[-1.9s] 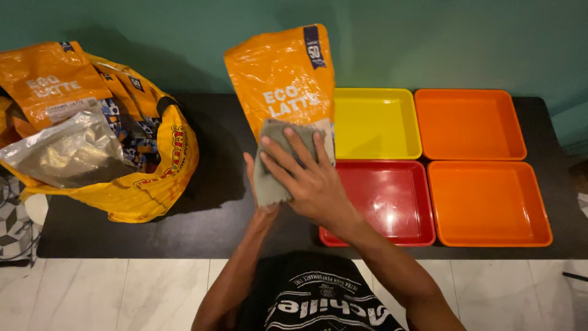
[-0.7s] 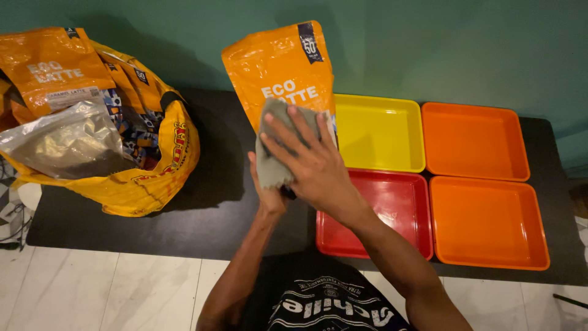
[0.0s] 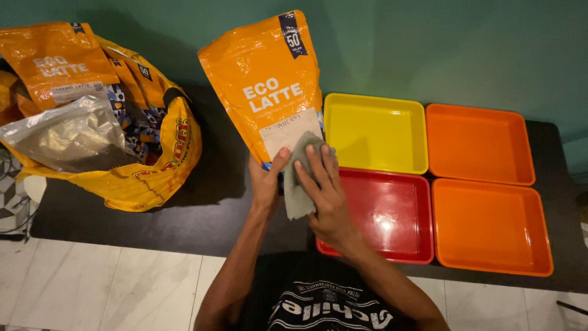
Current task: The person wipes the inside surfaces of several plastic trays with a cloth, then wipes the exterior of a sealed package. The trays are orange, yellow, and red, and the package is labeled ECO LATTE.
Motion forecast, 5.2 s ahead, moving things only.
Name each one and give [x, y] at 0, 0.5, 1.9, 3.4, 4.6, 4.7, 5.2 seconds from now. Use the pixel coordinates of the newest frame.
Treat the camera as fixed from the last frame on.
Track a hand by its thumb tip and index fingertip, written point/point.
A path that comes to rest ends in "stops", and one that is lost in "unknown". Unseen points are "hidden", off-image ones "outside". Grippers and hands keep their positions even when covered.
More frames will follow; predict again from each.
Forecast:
orange ECO LATTE pouch: [272, 95] [280, 99] [323, 119] [282, 110] [269, 98] [276, 99] [259, 93]
gray cleaning cloth: [304, 175] [321, 149] [286, 108] [341, 127] [294, 147] [291, 141] [283, 164]
left hand: [285, 150]/[275, 134] [290, 156]/[285, 138] [313, 181]/[302, 157] [289, 168]/[285, 147] [252, 155]/[272, 134] [261, 160]/[273, 139] [234, 157]/[264, 136]
right hand: [304, 195]/[296, 161] [318, 173]/[327, 131] [287, 144]/[268, 91] [334, 143]/[341, 105] [281, 183]/[278, 139] [280, 178]/[270, 137] [285, 193]/[260, 165]

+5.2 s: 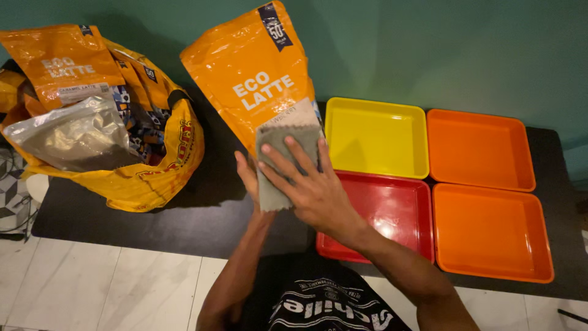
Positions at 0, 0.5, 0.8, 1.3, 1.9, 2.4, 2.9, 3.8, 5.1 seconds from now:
orange ECO LATTE pouch: [262, 93] [275, 92] [254, 85] [267, 92] [283, 98] [283, 99] [298, 104] [281, 98] [281, 114]
gray cleaning cloth: [285, 164] [276, 142] [289, 170] [322, 121] [343, 143] [305, 151] [318, 124] [350, 152] [327, 181]
left hand: [237, 157]/[266, 136] [236, 159]/[264, 131] [226, 151]/[255, 126] [267, 150]/[269, 126] [292, 155]/[285, 134] [275, 150]/[280, 135] [287, 156]/[290, 141] [268, 148]/[274, 131] [309, 168]/[264, 128]
right hand: [287, 193]/[262, 164] [271, 174]/[252, 141] [300, 196]/[269, 172] [317, 149]/[318, 107] [332, 152]/[329, 139] [303, 183]/[294, 142] [311, 157]/[306, 110] [327, 162]/[333, 136] [317, 175]/[330, 152]

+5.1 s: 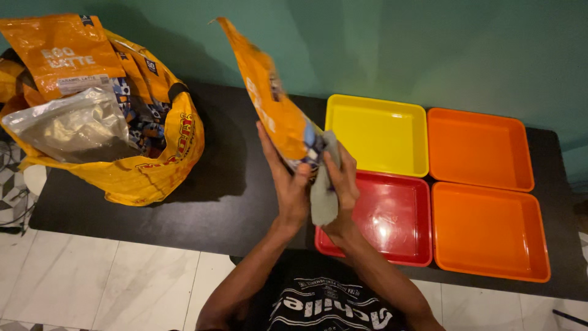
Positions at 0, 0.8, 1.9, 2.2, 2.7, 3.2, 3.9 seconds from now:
orange ECO LATTE pouch: [278, 112] [285, 114] [316, 129] [327, 135] [335, 149] [328, 137] [325, 149]
gray cleaning cloth: [324, 180] [361, 168] [343, 145] [334, 145] [337, 112] [312, 144] [329, 114]
left hand: [306, 167]/[261, 126] [262, 152]/[289, 136] [325, 182]/[305, 149] [325, 187]/[308, 151] [337, 201]/[322, 165] [323, 192]/[317, 169] [330, 196]/[309, 153]
right hand: [314, 174]/[328, 152] [346, 165]/[351, 144] [338, 164]/[342, 119] [319, 176]/[321, 123] [326, 148]/[323, 88] [300, 186]/[292, 128] [317, 145]/[317, 94]

